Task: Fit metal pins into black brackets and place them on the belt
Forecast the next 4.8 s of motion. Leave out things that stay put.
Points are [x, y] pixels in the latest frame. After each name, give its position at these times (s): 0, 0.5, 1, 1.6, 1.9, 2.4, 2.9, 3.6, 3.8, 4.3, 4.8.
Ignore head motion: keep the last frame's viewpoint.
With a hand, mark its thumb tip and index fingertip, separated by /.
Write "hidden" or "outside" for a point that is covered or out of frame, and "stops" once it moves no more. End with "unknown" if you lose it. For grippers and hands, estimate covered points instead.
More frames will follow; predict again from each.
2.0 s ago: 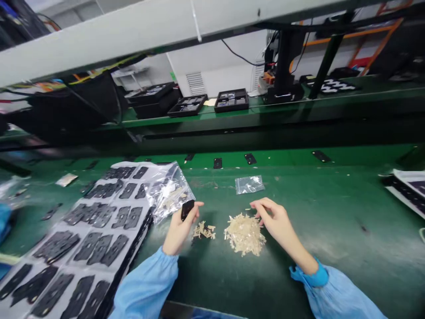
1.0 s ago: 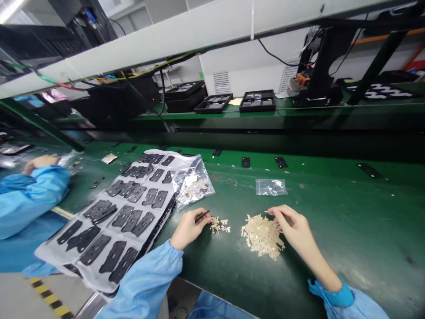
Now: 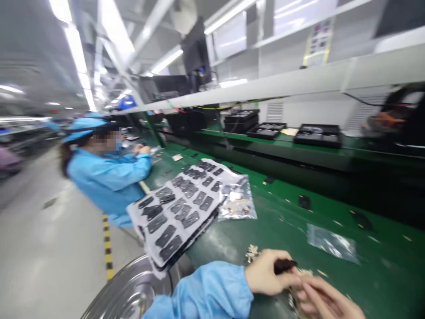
black bracket: [284, 265] [259, 249] [275, 259] [308, 263] [302, 266] [301, 266] [302, 266] [297, 255] [298, 257] [301, 264] [299, 265]
small metal pin: hidden hidden hidden [328, 271] [321, 273] [319, 273] [320, 272] [314, 265] [322, 270] [323, 271] [317, 271]
left hand: [302, 283]/[299, 278] [268, 255]/[271, 254] [290, 263]/[291, 267] [327, 274]/[322, 282] [317, 278]/[316, 285] [315, 278]/[311, 282] [315, 277]/[313, 282] [310, 268]/[311, 271] [315, 276]/[317, 278] [319, 273]/[320, 278] [312, 272]/[315, 280]
right hand: [304, 284]/[299, 280] [305, 275]/[303, 273] [316, 274]/[310, 279] [334, 277]/[329, 279] [327, 280]/[318, 280] [324, 281]/[316, 281] [323, 278]/[316, 281] [333, 293]/[317, 282] [328, 276]/[321, 269] [326, 275]/[322, 280] [321, 278]/[316, 280]

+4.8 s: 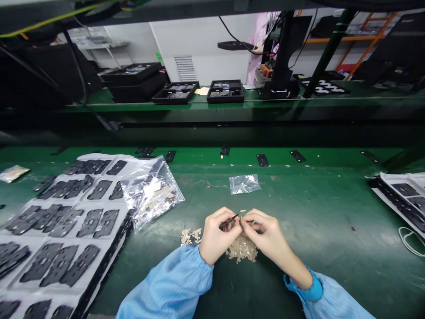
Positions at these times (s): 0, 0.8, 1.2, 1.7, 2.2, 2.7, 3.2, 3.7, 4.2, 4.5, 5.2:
black bracket: [228, 222] [231, 227] [233, 230] [224, 214] [214, 211] [226, 202] [227, 204] [227, 203] [228, 205] [233, 209] [235, 210]
small metal pin: [240, 218] [247, 213] [245, 216] [244, 215] [246, 216] [235, 213] hidden hidden hidden hidden hidden
left hand: [237, 222]/[241, 226] [240, 223]/[244, 219] [241, 226]/[248, 219] [237, 213]/[239, 216] [218, 208]/[219, 207] [229, 205]/[227, 200] [229, 206]/[228, 200] [229, 206]/[227, 199] [232, 207]/[230, 201] [236, 211]/[234, 204] [238, 212]/[237, 207]
right hand: [242, 224]/[240, 227] [249, 213]/[251, 217] [247, 217]/[246, 221] [248, 215]/[246, 215] [250, 214]/[248, 219] [249, 216]/[238, 216] [248, 215]/[237, 213] [251, 213]/[240, 213] [254, 212]/[246, 215] [247, 219]/[244, 220] [245, 220]/[245, 223]

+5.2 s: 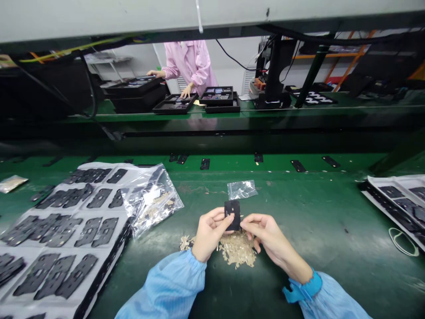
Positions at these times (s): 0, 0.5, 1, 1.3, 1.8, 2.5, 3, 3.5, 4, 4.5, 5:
black bracket: [232, 214] [233, 217] [231, 215] [231, 215] [232, 216] [237, 226] [237, 233] [239, 237] [267, 158] [271, 155] [271, 155]
black bracket: [258, 158] [258, 158] [258, 158] [258, 158] [258, 158] [258, 158] [258, 158] [258, 158] [258, 158] [289, 149] [250, 133]
black bracket: [173, 157] [173, 157] [173, 157] [173, 157] [173, 157] [173, 157] [173, 157] [173, 157] [173, 157] [173, 157] [201, 147]
left hand: [235, 216]/[234, 211] [235, 218]/[237, 212] [233, 215]/[234, 210] [234, 216]/[235, 209] [233, 218]/[233, 214] [239, 225]/[242, 227] [235, 222]/[240, 211] [237, 223]/[236, 226] [228, 214]/[230, 209] [226, 210]/[231, 213] [207, 147]/[203, 148]
right hand: [242, 223]/[242, 227] [242, 225]/[243, 231] [241, 228]/[243, 226] [242, 224]/[241, 229] [243, 220]/[242, 218] [247, 226]/[235, 225] [244, 224]/[241, 226] [242, 229]/[238, 231] [266, 168]/[261, 169] [286, 154]/[292, 154] [245, 149]/[245, 149]

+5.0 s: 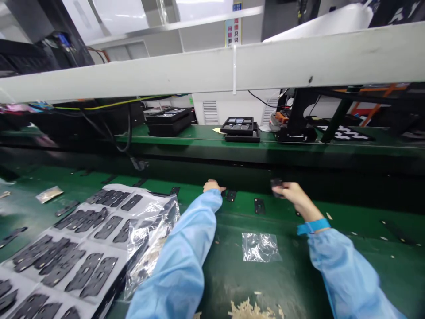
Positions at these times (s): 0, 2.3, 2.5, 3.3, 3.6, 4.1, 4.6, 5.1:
black bracket: [277, 187] [128, 217] [118, 209] hidden outside outside outside outside
black bracket: [216, 184] [137, 199] hidden hidden hidden hidden hidden hidden
left hand: [222, 182]/[218, 181] [143, 194]/[143, 192] unknown
right hand: [265, 190]/[265, 190] [164, 200]/[165, 200] [161, 200]/[164, 202] outside [281, 291]/[274, 287] [275, 300]/[268, 297] [275, 297]/[269, 294] [257, 312]/[257, 310]

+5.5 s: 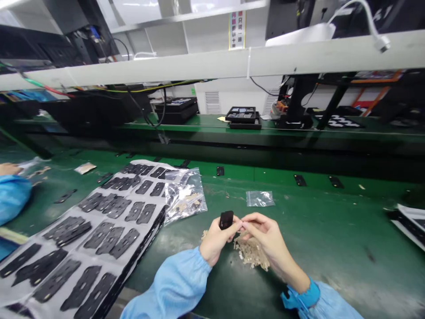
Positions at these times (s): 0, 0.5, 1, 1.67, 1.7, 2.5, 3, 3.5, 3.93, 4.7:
black bracket: [226, 220] [244, 219] [243, 226] [243, 226] [243, 226] [239, 221] [241, 225] [241, 225] [246, 232] [243, 229]
small metal pin: [242, 222] [258, 219] [254, 223] [254, 223] [254, 223] [252, 221] [255, 223] [254, 226] [261, 216] [252, 220]
left hand: [244, 223]/[240, 228] [260, 222]/[257, 227] [253, 227]/[252, 233] [254, 228]/[252, 233] [253, 228]/[252, 232] [250, 224]/[251, 224] [253, 225]/[254, 226] [250, 226]/[251, 230] [252, 233]/[251, 235] [251, 226]/[256, 221]
right hand: [243, 224]/[242, 223] [260, 221]/[261, 221] [258, 227]/[253, 229] [257, 227]/[255, 231] [258, 227]/[256, 231] [258, 231]/[253, 226] [257, 225]/[257, 227] [257, 226]/[255, 229] [264, 218]/[265, 220] [256, 224]/[254, 222]

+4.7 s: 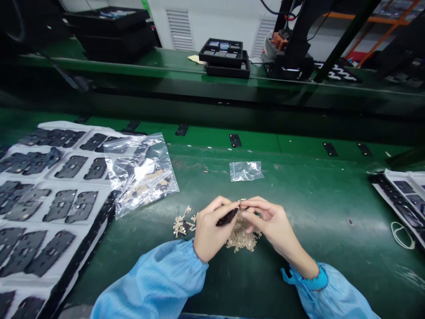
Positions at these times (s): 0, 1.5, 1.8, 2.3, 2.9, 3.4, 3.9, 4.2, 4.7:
black bracket: [227, 217] [226, 193] [226, 194] [226, 194] [230, 198] [233, 203] [235, 205] stops
left hand: [237, 212]/[244, 205] [229, 196]/[228, 186] [229, 197]/[229, 186] [229, 197]/[229, 187] [233, 199]/[232, 190] [238, 203]/[236, 194] [240, 205]/[239, 196] [238, 204]/[237, 195] [236, 205]/[239, 197]
right hand: [245, 213]/[242, 208] [248, 211]/[238, 207] [248, 210]/[238, 206] [251, 210]/[241, 206] [252, 207]/[243, 206] [243, 212]/[243, 214] [243, 214]/[244, 217] [241, 216]/[244, 216] [246, 216]/[242, 216]

